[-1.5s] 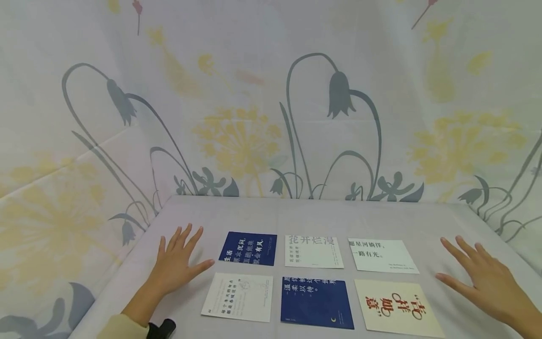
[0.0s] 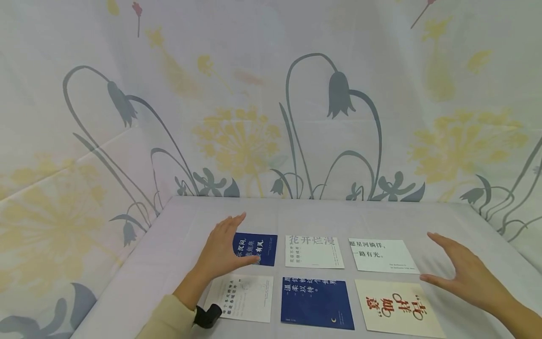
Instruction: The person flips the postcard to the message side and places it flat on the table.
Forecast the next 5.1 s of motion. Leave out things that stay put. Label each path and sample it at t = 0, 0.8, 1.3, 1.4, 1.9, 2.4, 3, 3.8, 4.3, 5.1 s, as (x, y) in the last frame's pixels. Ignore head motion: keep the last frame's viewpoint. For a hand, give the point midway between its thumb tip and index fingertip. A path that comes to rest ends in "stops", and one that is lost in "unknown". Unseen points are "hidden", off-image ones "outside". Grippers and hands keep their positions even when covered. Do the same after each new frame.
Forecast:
left hand: (255, 235) (283, 235) (300, 237) (303, 238) unknown
right hand: (425, 252) (415, 251) (407, 251) (406, 251) (406, 250) (404, 249) (400, 248) (398, 251) (397, 255) (398, 259)

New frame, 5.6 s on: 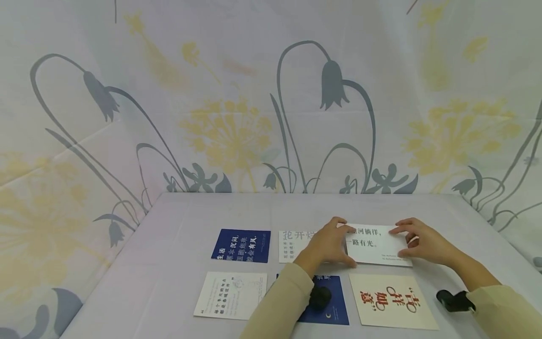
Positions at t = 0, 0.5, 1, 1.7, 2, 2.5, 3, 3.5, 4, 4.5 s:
white postcard with black Chinese text: (378, 245) (375, 240) (376, 234) (375, 229) (376, 228) (376, 228) (378, 227) (377, 229) (377, 231) (378, 233)
left hand: (357, 246) (355, 241) (353, 233) (349, 224) (348, 226) stops
right hand: (395, 243) (396, 238) (399, 229) (405, 228) (406, 230) (408, 226) (410, 227) (408, 228) stops

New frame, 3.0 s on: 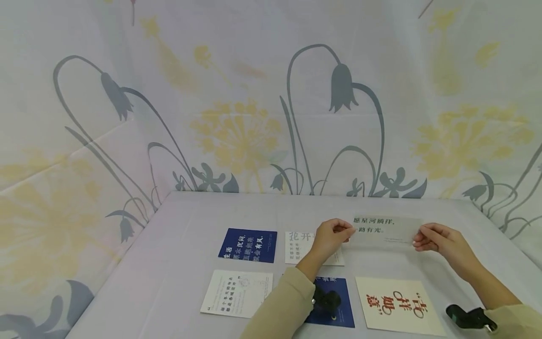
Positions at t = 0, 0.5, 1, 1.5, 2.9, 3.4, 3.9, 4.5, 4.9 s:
white postcard with black Chinese text: (385, 231) (384, 232) (384, 234) (385, 237) (381, 246) (381, 249) (382, 252) stops
left hand: (355, 230) (355, 232) (354, 231) (354, 232) (351, 240) (351, 244) stops
right hand: (418, 231) (416, 232) (416, 234) (416, 235) (410, 240) (409, 244) (408, 248) stops

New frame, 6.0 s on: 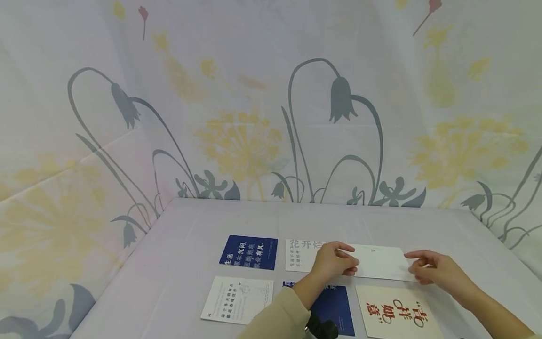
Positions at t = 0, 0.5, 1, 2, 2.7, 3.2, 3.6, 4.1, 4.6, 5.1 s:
cream postcard with red calligraphy: (398, 314) (398, 314) (398, 314) (398, 314) (398, 313) (399, 311) (399, 307) (399, 301) (399, 297) (400, 289)
left hand: (357, 255) (362, 267) (372, 286) (376, 315) (375, 315) (375, 315) (376, 312) (374, 294) (367, 284) (367, 284)
right hand: (408, 261) (409, 267) (408, 281) (417, 317) (418, 321) (418, 317) (417, 306) (423, 285) (430, 297) (438, 288)

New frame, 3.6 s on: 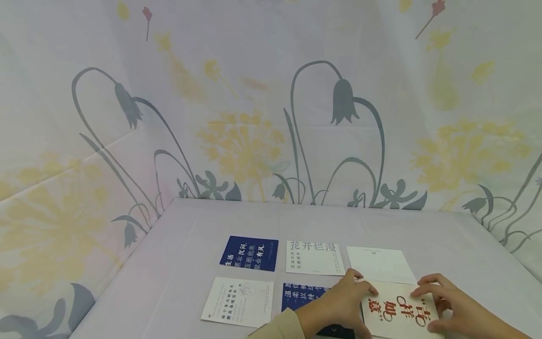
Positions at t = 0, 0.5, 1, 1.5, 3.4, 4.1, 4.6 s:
cream postcard with red calligraphy: (400, 310) (400, 303) (400, 300) (401, 292) (402, 307) (402, 311) (401, 313)
left hand: (377, 314) (375, 297) (368, 287) (368, 286) (363, 291) (364, 296) (364, 299)
right hand: (418, 309) (424, 288) (431, 300) (439, 291) (434, 299) unknown

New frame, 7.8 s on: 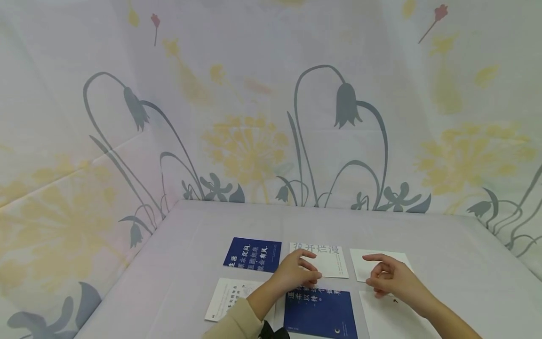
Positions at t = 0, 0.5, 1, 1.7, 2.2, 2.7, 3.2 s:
left hand: (321, 264) (311, 259) (303, 255) (298, 252) (296, 253) (296, 256) (298, 258)
right hand: (365, 267) (354, 260) (347, 255) (343, 252) (339, 254) (336, 262) (336, 266)

